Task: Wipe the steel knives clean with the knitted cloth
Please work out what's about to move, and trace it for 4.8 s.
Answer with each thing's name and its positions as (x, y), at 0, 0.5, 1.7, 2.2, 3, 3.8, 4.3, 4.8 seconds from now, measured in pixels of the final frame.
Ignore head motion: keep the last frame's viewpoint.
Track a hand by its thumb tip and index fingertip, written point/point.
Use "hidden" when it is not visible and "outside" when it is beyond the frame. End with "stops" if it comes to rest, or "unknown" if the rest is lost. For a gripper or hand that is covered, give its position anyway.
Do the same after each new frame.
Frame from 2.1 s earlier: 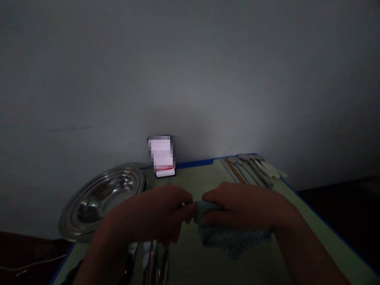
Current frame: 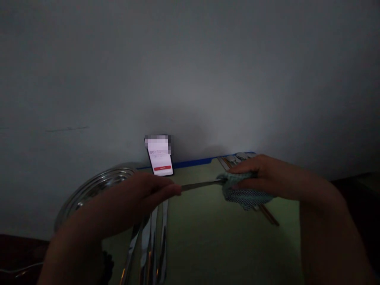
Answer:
blue-green knitted cloth: (246, 192) (236, 177) (238, 221) (245, 223) (243, 225) stops
steel table knife: (213, 183) (207, 175) (200, 192) (205, 198) hidden hidden hidden hidden
left hand: (179, 188)/(172, 204) (168, 186)/(160, 191) (198, 199)/(186, 201) (201, 206)/(187, 210) (203, 208)/(190, 211) stops
right hand: (233, 186)/(226, 186) (230, 178)/(219, 168) (208, 192)/(225, 204) (213, 195)/(230, 208) (208, 196)/(222, 210) stops

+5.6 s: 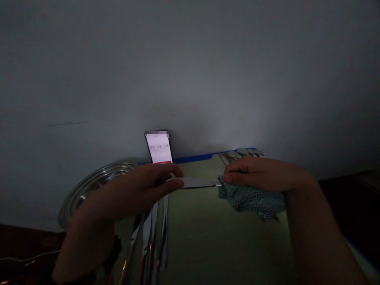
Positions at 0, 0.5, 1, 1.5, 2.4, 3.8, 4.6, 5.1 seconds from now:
blue-green knitted cloth: (252, 199) (253, 196) (239, 200) (255, 194) (251, 202) (250, 202) (258, 197) (235, 214)
steel table knife: (215, 184) (214, 172) (205, 179) (215, 175) (211, 179) (210, 181) (220, 181) (218, 179)
left hand: (181, 182)/(181, 182) (182, 171)/(188, 167) (193, 179)/(191, 188) (177, 174)/(175, 184) (183, 177)/(183, 177) (181, 180)/(176, 193) (192, 182)/(182, 197) (204, 192)/(191, 211)
right hand: (224, 180)/(233, 191) (230, 187)/(228, 187) (213, 189)/(221, 194) (228, 181)/(234, 191) (221, 187)/(228, 197) (219, 190)/(225, 195) (228, 188)/(232, 194) (204, 204)/(213, 207)

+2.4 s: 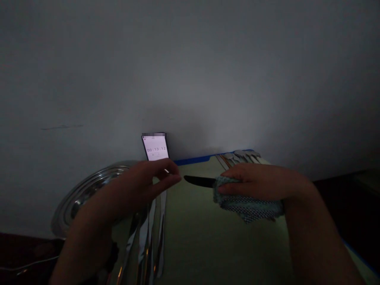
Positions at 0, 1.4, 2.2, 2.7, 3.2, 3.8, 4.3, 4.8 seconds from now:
blue-green knitted cloth: (248, 206) (247, 205) (255, 200) (233, 218) (255, 194) (246, 194) (251, 197) (253, 199)
steel table knife: (209, 183) (208, 185) (217, 184) (216, 183) (214, 181) (209, 184) stops
left hand: (181, 180)/(181, 181) (179, 184)/(173, 198) (189, 186)/(180, 202) (202, 196)/(189, 215) (165, 186)/(152, 203) (186, 192)/(180, 203) (187, 190)/(181, 197) (183, 190)/(179, 196)
right hand: (218, 191)/(226, 200) (217, 194)/(223, 199) (226, 192)/(230, 197) (202, 208)/(211, 211) (229, 183)/(234, 191) (220, 181)/(223, 184) (227, 180)/(222, 184) (233, 187)/(224, 186)

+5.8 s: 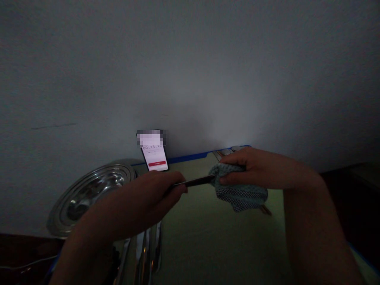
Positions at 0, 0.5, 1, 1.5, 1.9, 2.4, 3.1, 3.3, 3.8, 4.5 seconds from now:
blue-green knitted cloth: (240, 192) (247, 188) (245, 195) (238, 208) (246, 202) (242, 206) (249, 195) (250, 195) (252, 195) (249, 198)
steel table knife: (203, 180) (210, 180) (210, 186) (202, 196) (205, 191) (205, 193) (210, 180) (212, 180) (213, 180) (212, 184)
left hand: (184, 192)/(184, 193) (174, 193)/(176, 203) (186, 195)/(178, 207) (196, 198)/(192, 209) (183, 195)/(183, 205) (198, 196)/(184, 210) (169, 181)/(164, 186) (165, 176)/(161, 181) (164, 178)/(162, 182) (174, 183)/(171, 188)
right hand: (219, 183)/(221, 186) (231, 178)/(226, 180) (226, 187)/(226, 191) (213, 198)/(219, 203) (218, 193)/(222, 196) (215, 196)/(220, 199) (223, 187)/(224, 189) (224, 188)/(222, 189) (225, 186)/(223, 187) (222, 189)/(225, 193)

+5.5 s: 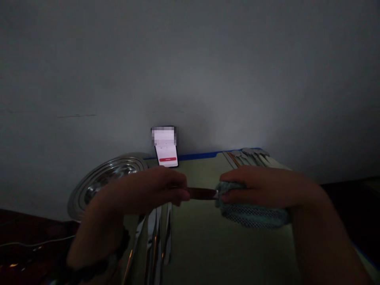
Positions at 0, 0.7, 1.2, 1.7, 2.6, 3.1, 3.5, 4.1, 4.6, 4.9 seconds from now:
blue-green knitted cloth: (252, 211) (259, 207) (247, 211) (256, 204) (256, 207) (239, 203) (251, 202) (249, 198) (235, 205) (262, 197)
steel table knife: (210, 194) (217, 194) (209, 198) (215, 188) (213, 191) (205, 187) (212, 184) (208, 182) (201, 186) (218, 177)
left hand: (190, 197)/(183, 207) (192, 200)/(187, 207) (203, 202)/(202, 216) (192, 193)/(187, 203) (201, 196)/(191, 209) (204, 189)/(197, 202) (201, 187)/(195, 198) (190, 186)/(187, 194) (198, 187)/(189, 199) (187, 181)/(178, 193)
right hand: (225, 198)/(225, 199) (228, 194)/(238, 198) (218, 202)/(224, 204) (227, 189)/(232, 195) (223, 191)/(232, 196) (209, 186)/(219, 191) (219, 186)/(226, 192) (219, 182)/(227, 188) (209, 191)/(217, 194) (227, 181)/(229, 188)

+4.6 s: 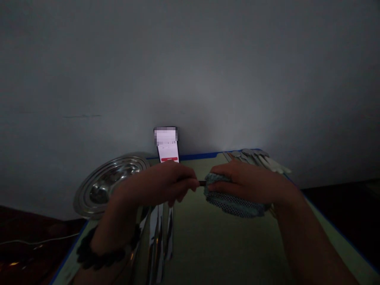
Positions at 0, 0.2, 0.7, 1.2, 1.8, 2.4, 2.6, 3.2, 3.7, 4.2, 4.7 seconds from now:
blue-green knitted cloth: (234, 201) (260, 193) (238, 200) (244, 201) (238, 207) (266, 191) (258, 196) (237, 231) (235, 227) stops
steel table knife: (202, 184) (219, 175) (214, 178) (209, 181) (217, 180) (225, 178) (220, 182) (179, 169) (229, 184) (231, 168) (236, 169)
left hand: (199, 184)/(191, 196) (189, 178)/(180, 190) (207, 182)/(201, 193) (196, 176)/(201, 180) (209, 183)/(204, 192) (175, 180)/(174, 185) (194, 187)/(195, 196) (166, 169)/(169, 173) (212, 173)/(215, 174) (216, 198)/(215, 180) (235, 172)/(227, 159)
right hand: (210, 188)/(218, 191) (227, 179)/(229, 186) (214, 184)/(220, 189) (217, 186)/(221, 190) (209, 191)/(213, 193) (243, 177)/(245, 185) (229, 177)/(235, 185) (231, 223)/(224, 210) (238, 197)/(224, 188) (250, 190)/(236, 172) (250, 187)/(240, 174)

